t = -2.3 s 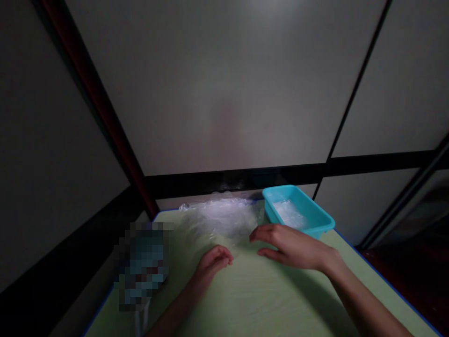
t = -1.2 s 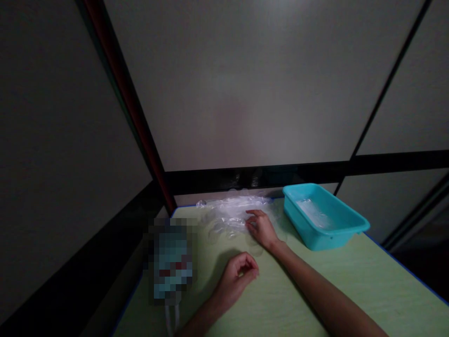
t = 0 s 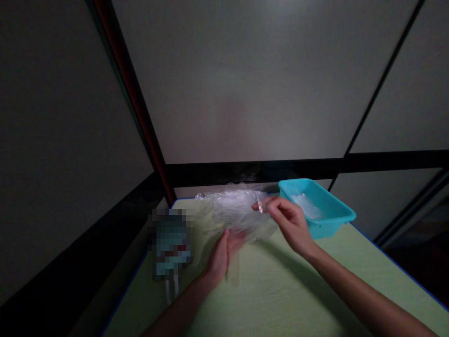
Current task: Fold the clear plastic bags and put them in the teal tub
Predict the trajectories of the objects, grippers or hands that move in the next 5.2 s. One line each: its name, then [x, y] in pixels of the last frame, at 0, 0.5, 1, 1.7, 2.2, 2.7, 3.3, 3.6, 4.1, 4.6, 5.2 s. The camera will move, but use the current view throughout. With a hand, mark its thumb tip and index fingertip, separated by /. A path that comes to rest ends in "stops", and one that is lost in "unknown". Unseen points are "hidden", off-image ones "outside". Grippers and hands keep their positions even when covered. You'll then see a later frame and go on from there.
clear plastic bag: [240, 225] [255, 272] [256, 281] [260, 276] [258, 283] [252, 296] [252, 290] stops
left hand: [232, 227]/[244, 231] [249, 256]/[242, 249] [250, 262]/[247, 269] [238, 259]/[234, 247] [232, 251]/[228, 243] [229, 258]/[235, 248] [249, 283]/[248, 257] [259, 289]/[248, 256] [256, 294]/[247, 257] [248, 289]/[250, 249] [251, 290]/[249, 254]
right hand: [269, 207]/[268, 217] [276, 294]/[267, 289] [273, 271]/[271, 276] [294, 241]/[287, 235] [271, 278]/[259, 259] [271, 325]/[256, 308] [268, 312]/[253, 272] [258, 286]/[248, 254] [264, 292]/[254, 253] [261, 289]/[255, 246] [260, 297]/[250, 256]

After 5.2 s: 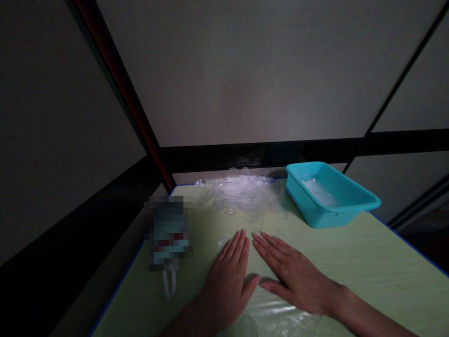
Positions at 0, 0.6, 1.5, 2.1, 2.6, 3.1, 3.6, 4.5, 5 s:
right hand: [264, 289]/[254, 245] [273, 267]/[265, 232] unknown

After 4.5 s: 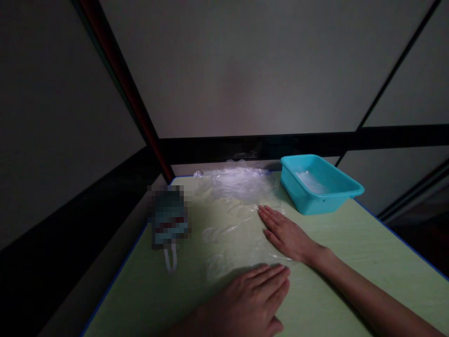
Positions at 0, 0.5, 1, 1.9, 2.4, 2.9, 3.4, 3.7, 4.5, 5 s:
left hand: [287, 327]/[292, 287] [283, 314]/[290, 295] [279, 321]/[294, 308] [235, 274]/[240, 278] [238, 269]/[234, 274] [226, 267]/[225, 272] [218, 258]/[215, 252] [235, 275]/[233, 249] [252, 264]/[244, 230] [255, 272]/[243, 230]

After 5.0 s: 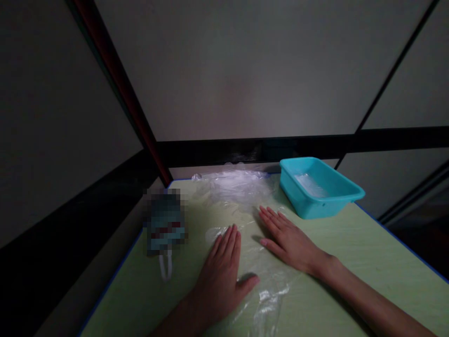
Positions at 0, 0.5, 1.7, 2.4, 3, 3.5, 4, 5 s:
left hand: [254, 279]/[242, 235] [255, 281]/[242, 236] [244, 261]/[234, 227] [242, 254]/[236, 226] [242, 256]/[235, 226] [238, 255]/[235, 225] [245, 262]/[245, 233] [271, 307]/[258, 252]
right hand: [260, 242]/[257, 213] [249, 266]/[245, 230] [261, 289]/[246, 240] [251, 267]/[243, 230] unknown

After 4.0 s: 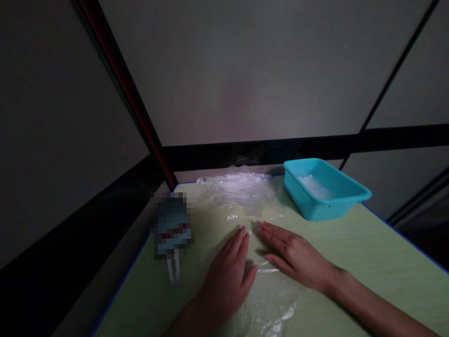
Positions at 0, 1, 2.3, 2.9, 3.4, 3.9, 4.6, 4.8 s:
left hand: [251, 265]/[250, 235] [279, 312]/[263, 255] [270, 298]/[275, 264] [275, 309]/[284, 283] [274, 304]/[284, 284] [277, 312]/[289, 287] [275, 293]/[269, 243] [258, 247]/[250, 219]
right hand: [265, 257]/[256, 230] [264, 265]/[248, 238] [272, 267]/[260, 234] [276, 260]/[265, 230] [262, 274]/[248, 242] unknown

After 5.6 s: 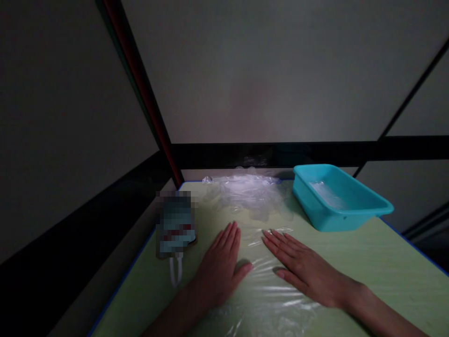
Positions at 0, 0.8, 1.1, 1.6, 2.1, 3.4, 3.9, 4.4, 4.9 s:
right hand: [277, 274]/[263, 242] [240, 267]/[237, 229] [253, 269]/[247, 233] [279, 260]/[269, 229] [280, 258]/[271, 228] [285, 264]/[281, 227] [278, 272]/[265, 239] [271, 262]/[266, 232] [269, 275]/[257, 243]

